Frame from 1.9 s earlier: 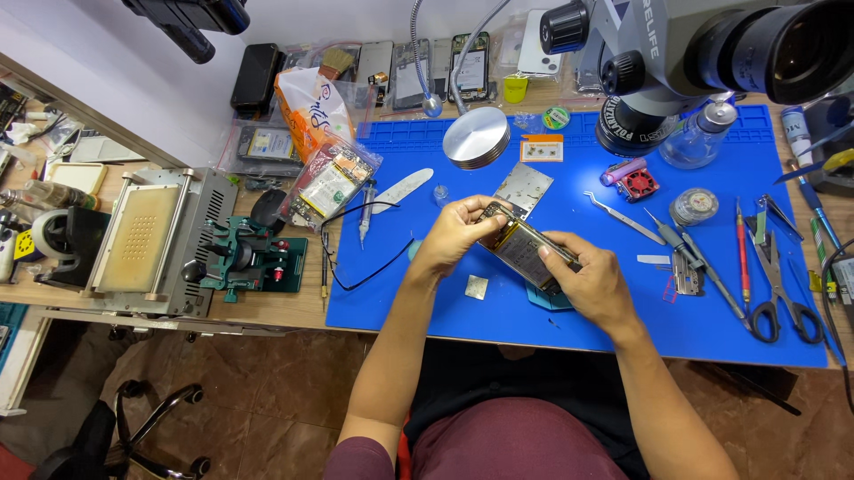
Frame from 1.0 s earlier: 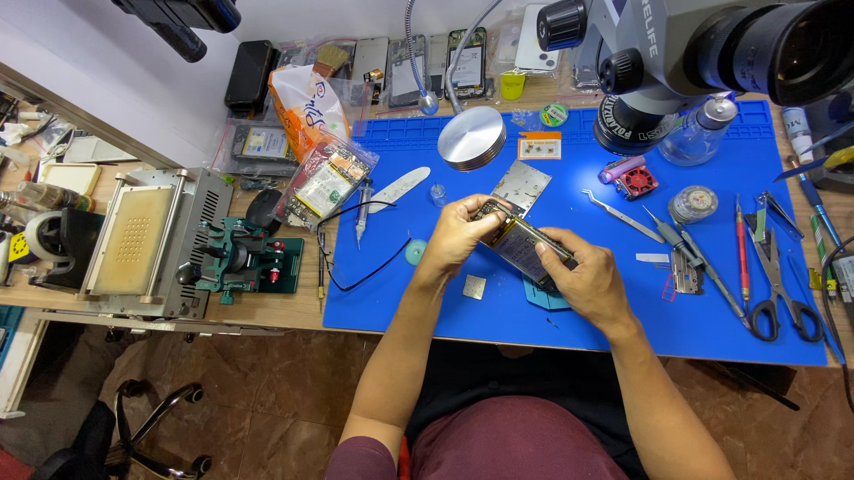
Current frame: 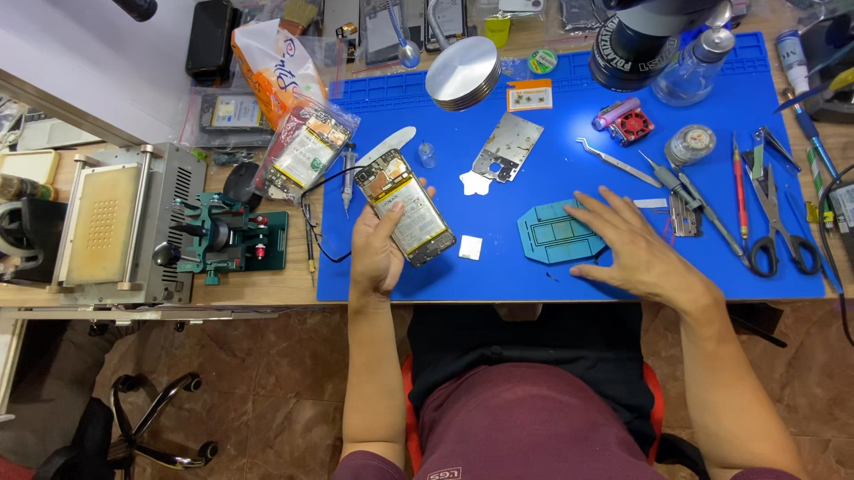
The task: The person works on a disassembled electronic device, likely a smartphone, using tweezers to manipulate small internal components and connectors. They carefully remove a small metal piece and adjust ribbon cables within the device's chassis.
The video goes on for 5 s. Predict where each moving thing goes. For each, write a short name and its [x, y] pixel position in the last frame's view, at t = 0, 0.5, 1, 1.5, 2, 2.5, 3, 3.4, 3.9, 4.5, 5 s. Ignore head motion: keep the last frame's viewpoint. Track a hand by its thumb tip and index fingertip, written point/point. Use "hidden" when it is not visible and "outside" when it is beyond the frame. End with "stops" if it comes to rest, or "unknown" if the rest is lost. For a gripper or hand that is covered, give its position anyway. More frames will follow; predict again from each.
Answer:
opened smartphone with exposed battery: [404, 208] [392, 233] [361, 228] [427, 200] [447, 213] [488, 209] [488, 212] [504, 212] [511, 222] [520, 218] [525, 218]
teal octagonal holder plate: [560, 232] [541, 182] [463, 120] stops
small black plastic strip: [551, 277] [551, 277] [551, 277] [551, 277] [551, 277] [586, 260] [584, 251] hidden hidden hidden hidden
tiny curved black piece: [538, 279] [538, 279] [538, 279] [538, 279] [538, 279] [538, 279] [538, 279] [547, 279] [596, 186] [589, 180] hidden
left hand: [401, 203]/[392, 174] [386, 230]/[381, 203] [355, 222]/[347, 196] [426, 197]/[417, 167] [447, 204]/[442, 176] [499, 204]/[492, 174] [498, 208]/[493, 178] [514, 210]/[510, 174] [513, 221]/[516, 185] [529, 215]/[531, 184] [526, 198]/[532, 176]
right hand: [573, 275]/[564, 209] [544, 214]/[547, 149] [470, 209]/[475, 195] [464, 266]/[470, 240] [616, 203]/[610, 193] [584, 262]/[583, 262] [587, 255]/[582, 255] [545, 277]/[554, 274] [602, 178]/[607, 177] [596, 173]/[595, 168] [589, 158]/[592, 191]

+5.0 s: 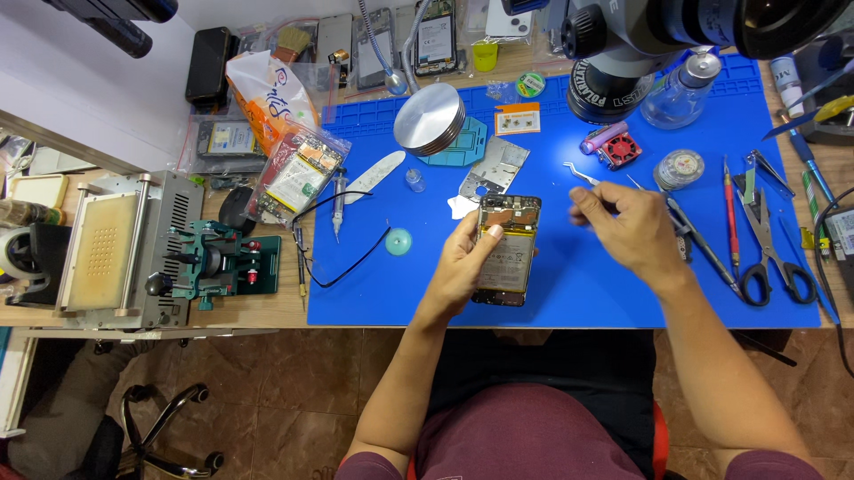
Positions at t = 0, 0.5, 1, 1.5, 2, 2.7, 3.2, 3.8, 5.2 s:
opened smartphone with exposed battery: [504, 249] [513, 266] [514, 270] [464, 252] [453, 254] [461, 242] [498, 244] [498, 244] [504, 234]
left hand: [504, 230]/[512, 206] [516, 244]/[525, 219] [516, 246]/[526, 223] [458, 230]/[459, 211] [448, 230]/[450, 212] [452, 235]/[436, 211] [481, 237]/[477, 218] [486, 240]/[485, 217] [501, 241]/[478, 205]
right hand: [568, 189]/[573, 221] [527, 212]/[525, 214] [527, 214]/[523, 210] [581, 193]/[579, 192] [574, 206]/[572, 200] [484, 270]/[492, 210] [502, 282]/[506, 218] [497, 284]/[501, 219] [506, 264]/[531, 213]

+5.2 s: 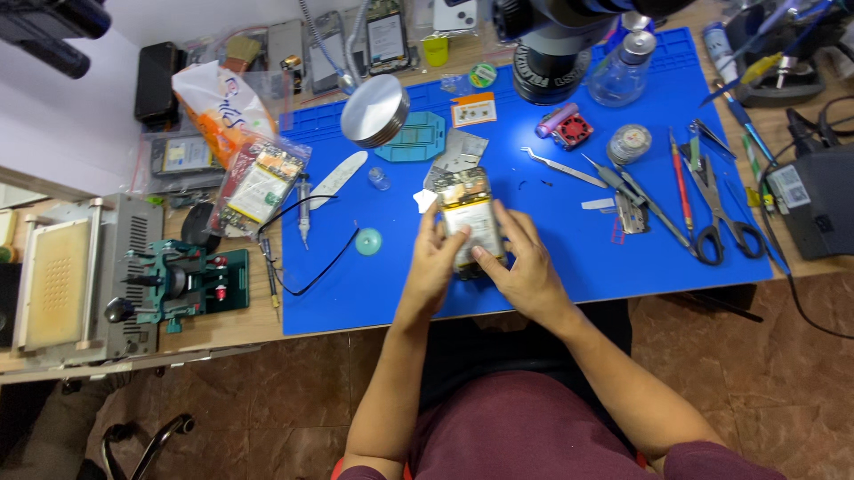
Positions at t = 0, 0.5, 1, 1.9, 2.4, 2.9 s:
opened smartphone with exposed battery: [471, 223] [459, 231] [468, 245] [478, 253] [477, 234] [474, 234]
black and metal motherboard cover: [631, 213] [631, 213] [631, 213] [642, 208] [557, 215] [534, 228]
left hand: [468, 229]/[443, 197] [451, 229]/[438, 197] [460, 235]/[457, 209] [479, 232]/[484, 220] [466, 216]/[470, 200] [459, 211]/[458, 201]
right hand: [475, 252]/[494, 199] [633, 205]/[647, 193] [653, 201]/[654, 198] [636, 228]/[652, 189] [568, 202]/[554, 176] [534, 242]/[535, 207]

